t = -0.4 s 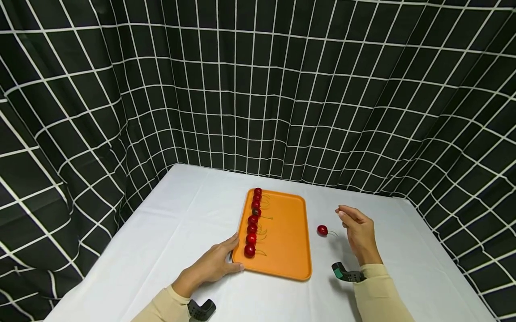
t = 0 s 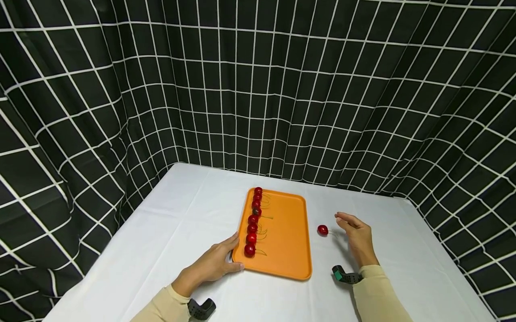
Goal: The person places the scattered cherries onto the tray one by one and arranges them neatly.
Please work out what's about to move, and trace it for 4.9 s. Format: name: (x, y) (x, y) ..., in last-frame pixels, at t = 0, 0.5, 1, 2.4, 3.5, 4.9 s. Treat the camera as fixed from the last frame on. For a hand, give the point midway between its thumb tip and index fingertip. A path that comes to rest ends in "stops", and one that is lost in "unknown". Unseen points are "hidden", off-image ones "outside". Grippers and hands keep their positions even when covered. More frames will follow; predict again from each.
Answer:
red cherry with green stem: (322, 231) (322, 231) (323, 230) (324, 204) (266, 229) (247, 260)
right hand: (342, 216) (334, 228) (336, 232) (337, 204) (281, 228) (260, 262)

